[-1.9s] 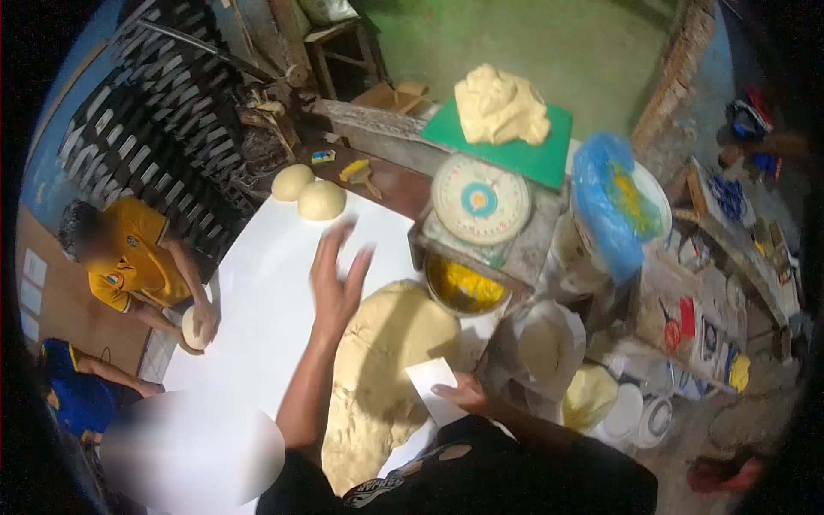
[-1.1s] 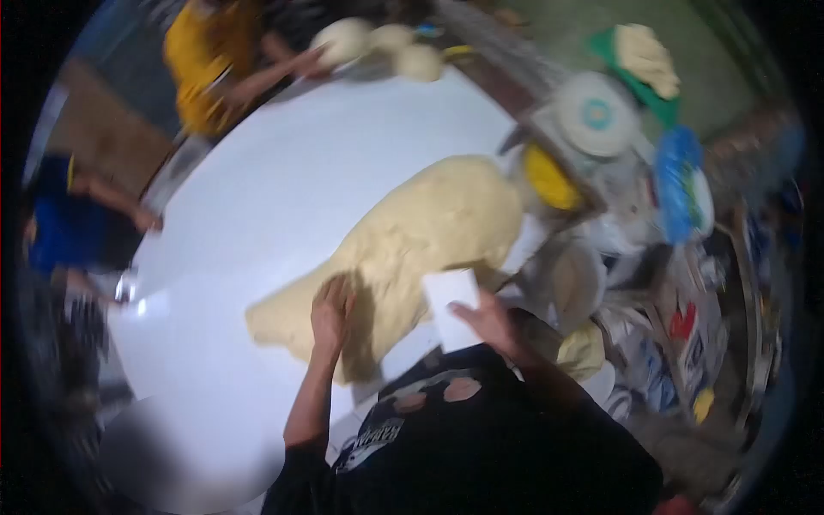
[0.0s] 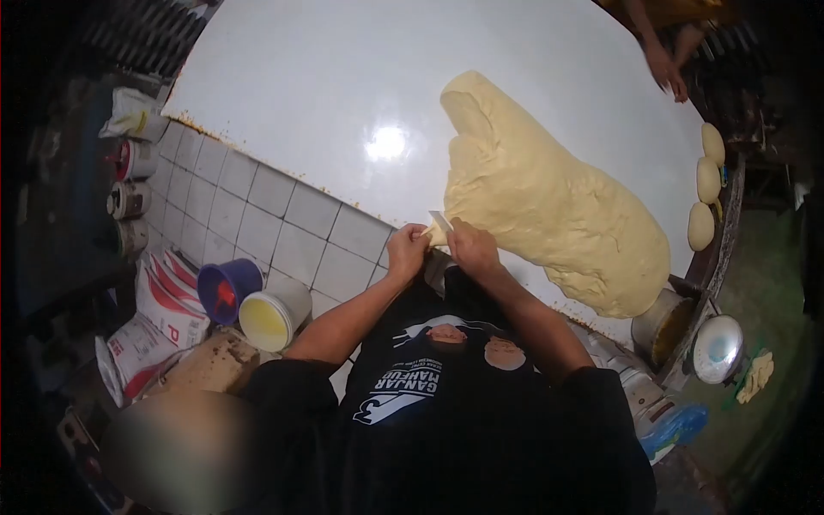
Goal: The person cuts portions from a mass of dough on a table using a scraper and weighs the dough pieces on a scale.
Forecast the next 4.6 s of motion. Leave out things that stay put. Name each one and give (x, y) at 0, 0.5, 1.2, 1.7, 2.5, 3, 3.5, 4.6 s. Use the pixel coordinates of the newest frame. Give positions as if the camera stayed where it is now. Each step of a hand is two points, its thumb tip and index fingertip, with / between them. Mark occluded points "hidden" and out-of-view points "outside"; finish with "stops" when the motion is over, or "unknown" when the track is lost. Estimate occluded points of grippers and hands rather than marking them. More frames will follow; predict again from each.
white dough scraper: (442, 224) (568, 267) (632, 339) (654, 342) (775, 369) (619, 212) (517, 108) (455, 144)
dough portion: (756, 376) (756, 376) (756, 376) (756, 376) (779, 344) (490, 30) outside outside
small dough piece: (434, 236) (689, 191) hidden hidden hidden hidden hidden hidden
left hand: (426, 237)/(426, 233) (665, 206)/(687, 191) (704, 322)/(723, 319) (638, 260)/(653, 236) (784, 307)/(779, 326) outside/(517, 11) (498, 121)/(501, 109) (396, 103)/(382, 103)
right hand: (448, 234)/(454, 228) (564, 281)/(566, 267) (635, 341)/(634, 331) (660, 344)/(665, 330) (779, 364)/(782, 353) (628, 209)/(626, 193) (513, 118)/(521, 118) (446, 149)/(461, 153)

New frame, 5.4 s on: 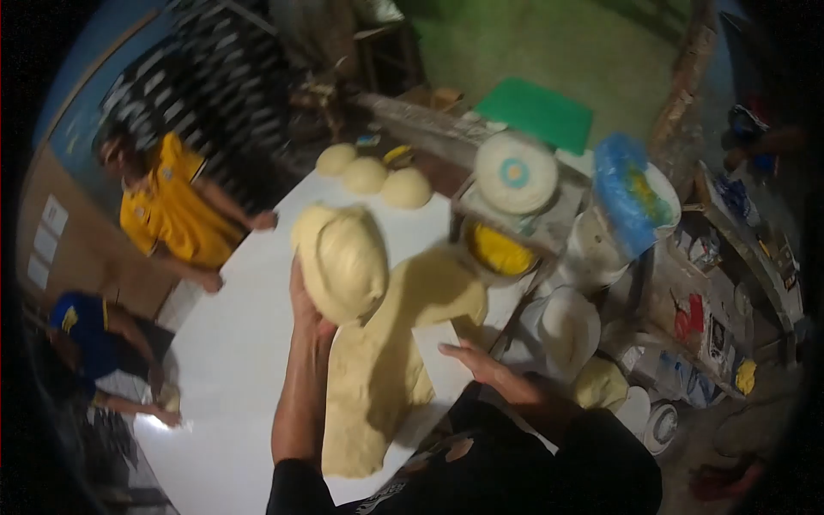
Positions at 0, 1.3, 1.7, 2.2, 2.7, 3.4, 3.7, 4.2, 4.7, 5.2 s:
white dough scraper: (443, 358) (437, 392) (498, 324) (592, 238) (637, 139) (448, 98) (346, 395) (288, 444) (313, 445) (336, 455)
dough portion: (341, 261) (534, 90) (534, 90) (534, 90) (534, 90) (388, 138) (253, 349) (211, 299) stops
small dough piece: hidden hidden hidden (422, 247) (475, 106) hidden hidden hidden hidden hidden
left hand: (299, 246)/(330, 226) (356, 411)/(336, 388) (380, 319)/(370, 297) (434, 265)/(433, 261) (475, 134)/(465, 109) (327, 178)/(346, 148) (244, 399)/(230, 407) (301, 460)/(308, 458) (318, 494)/(323, 488) (330, 481)/(306, 469)
right hand: (439, 348)/(432, 347) (437, 387)/(432, 385) (496, 322)/(498, 307) (591, 229)/(590, 218) (636, 129)/(635, 129) (450, 96)/(438, 108) (342, 396)/(337, 379) (294, 444)/(294, 438) (319, 453)/(323, 442) (337, 464)/(340, 453)

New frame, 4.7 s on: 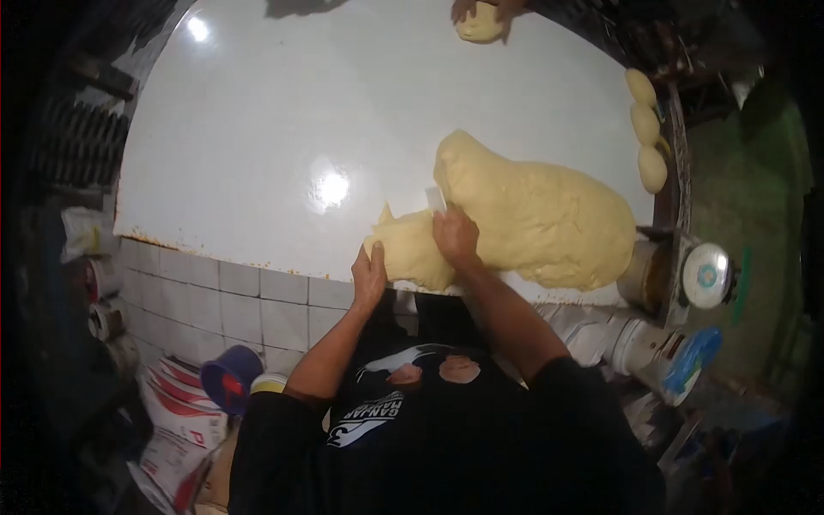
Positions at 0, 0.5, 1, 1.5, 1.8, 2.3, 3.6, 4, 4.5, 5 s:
white dough scraper: (436, 201) (444, 234) (409, 225) (586, 266) (623, 305) (622, 311) (447, 254) (436, 238) (581, 285) (618, 304)
dough portion: (409, 250) (404, 252) (371, 238) (678, 220) (761, 283) (752, 280) stops
small dough piece: hidden hidden hidden hidden hidden hidden (429, 260) (399, 225) (773, 274) hidden
left hand: (380, 246)/(380, 242) (421, 251)/(410, 214) (357, 228)/(352, 210) (701, 182)/(694, 186) (774, 262)/(770, 263) (770, 267)/(773, 241) (430, 270)/(419, 255) (403, 237)/(390, 215) (768, 276)/(775, 264) (761, 304)/(788, 280)
right hand: (436, 215)/(446, 209) (439, 242)/(446, 236) (397, 235)/(409, 235) (598, 261)/(587, 257) (631, 304)/(622, 298) (632, 313)/(623, 304) (454, 265)/(455, 249) (438, 242)/(454, 224) (586, 283)/(584, 278) (626, 301)/(618, 297)

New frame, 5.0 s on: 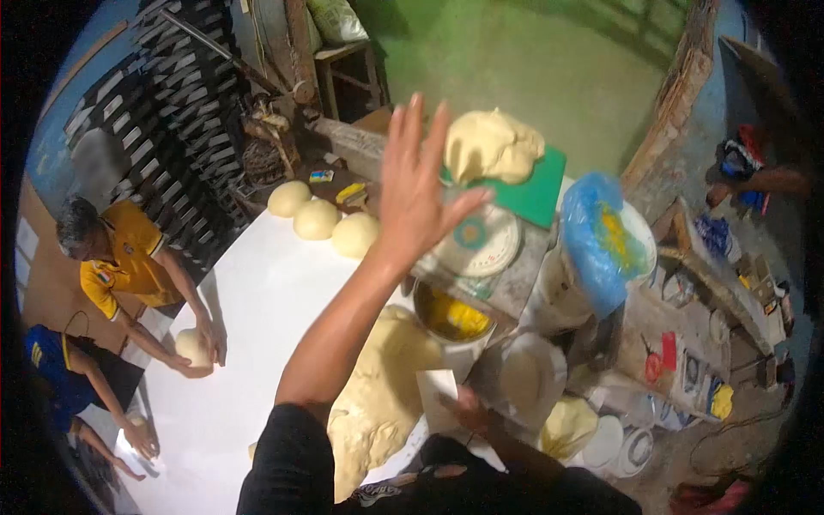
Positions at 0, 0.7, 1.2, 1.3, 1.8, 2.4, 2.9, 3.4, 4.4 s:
white dough scraper: (439, 399) (379, 459) (466, 345) (541, 240) (487, 126) (295, 448) (267, 441) (289, 459) (308, 462)
dough portion: (493, 147) (493, 147) (493, 147) (493, 147) (445, 143) (201, 443) (170, 374) stops
dough portion: hidden hidden hidden hidden hidden hidden hidden (296, 495) (253, 465)
left hand: (489, 195)/(443, 107) (329, 449)/(320, 433) (332, 338)/(336, 317) (369, 239)/(364, 205) (385, 139)/(431, 136) (221, 432)/(209, 425) (277, 479)/(270, 468) (279, 486)/(268, 475) (214, 463)/(237, 450)
right hand: (436, 395)/(438, 389) (373, 452)/(373, 442) (470, 339)/(467, 329) (546, 230)/(548, 216) (489, 112)/(483, 112) (288, 445)/(283, 435) (272, 450)/(276, 442) (293, 469)/(298, 463) (302, 455)/(301, 452)

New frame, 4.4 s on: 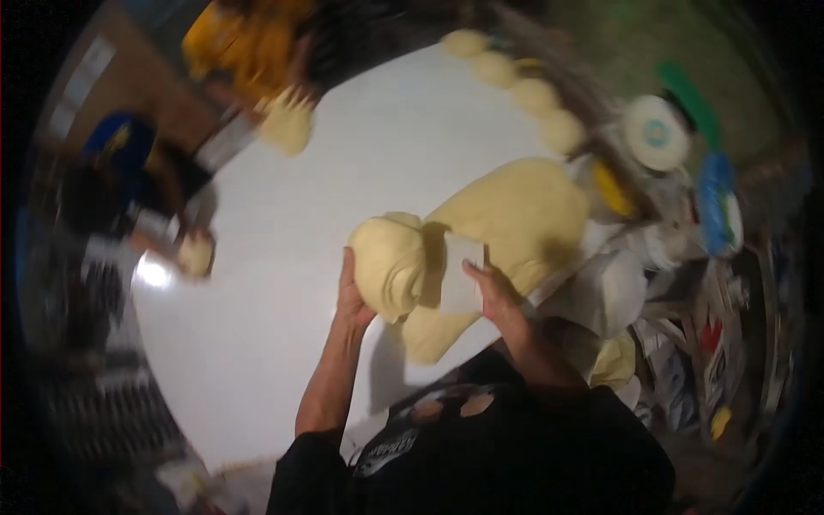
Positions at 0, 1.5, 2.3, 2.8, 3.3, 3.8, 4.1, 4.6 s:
white dough scraper: (462, 273) (559, 292) (635, 243) (692, 206) (626, 271) (671, 217) (745, 142) (701, 78)
dough portion: (388, 264) (698, 93) (698, 93) (698, 93) (698, 93) (698, 93) (698, 93) (664, 78)
left hand: (345, 246)/(384, 237) (461, 301)/(442, 269) (519, 222)/(524, 214) (721, 88)/(715, 81) (529, 201)/(525, 182) (537, 214)/(528, 182) (690, 111)/(671, 90) (633, 50)/(659, 56)
right hand: (465, 261)/(454, 261) (562, 286)/(550, 287) (639, 238)/(628, 232) (699, 200)/(686, 194) (635, 263)/(619, 261) (676, 224)/(676, 209) (746, 134)/(745, 136) (700, 74)/(686, 64)

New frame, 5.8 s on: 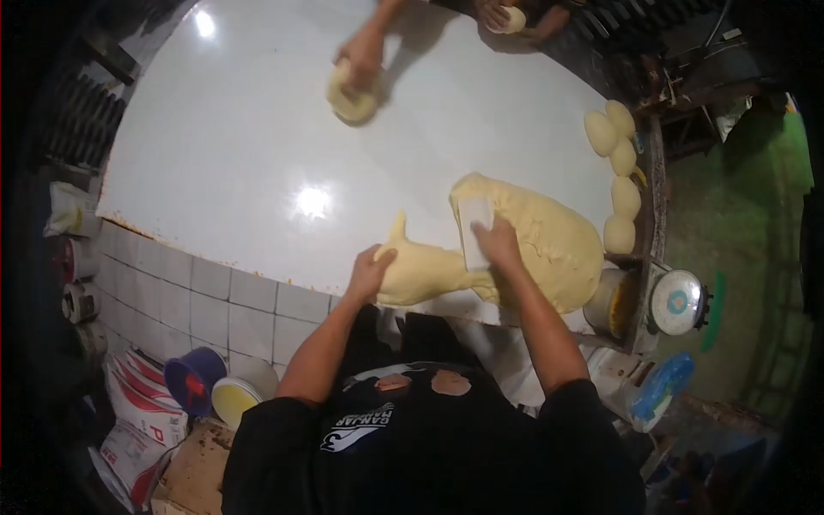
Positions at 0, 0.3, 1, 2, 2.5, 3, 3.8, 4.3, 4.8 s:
white dough scraper: (476, 230) (467, 226) (531, 257) (605, 331) (544, 340) (510, 286) (516, 297) (590, 338) (578, 351)
dough portion: (418, 270) (388, 269) (485, 221) (723, 315) stops
small dough piece: hidden hidden hidden hidden hidden (475, 272) (589, 237) (744, 326) (756, 334)
left hand: (395, 253)/(396, 255) (351, 244)/(350, 240) (500, 194)/(499, 189) (754, 301)/(762, 277) (427, 304)/(414, 297) (464, 275)/(462, 270) (563, 229)/(567, 204) (737, 322)/(745, 314) (660, 375)/(664, 351)
right hand: (473, 224)/(480, 219) (458, 225)/(461, 221) (539, 251)/(527, 244) (606, 333)/(604, 327) (553, 336)/(546, 329) (502, 293)/(512, 289) (521, 291)/(516, 284) (598, 336)/(591, 329) (585, 349)/(579, 340)

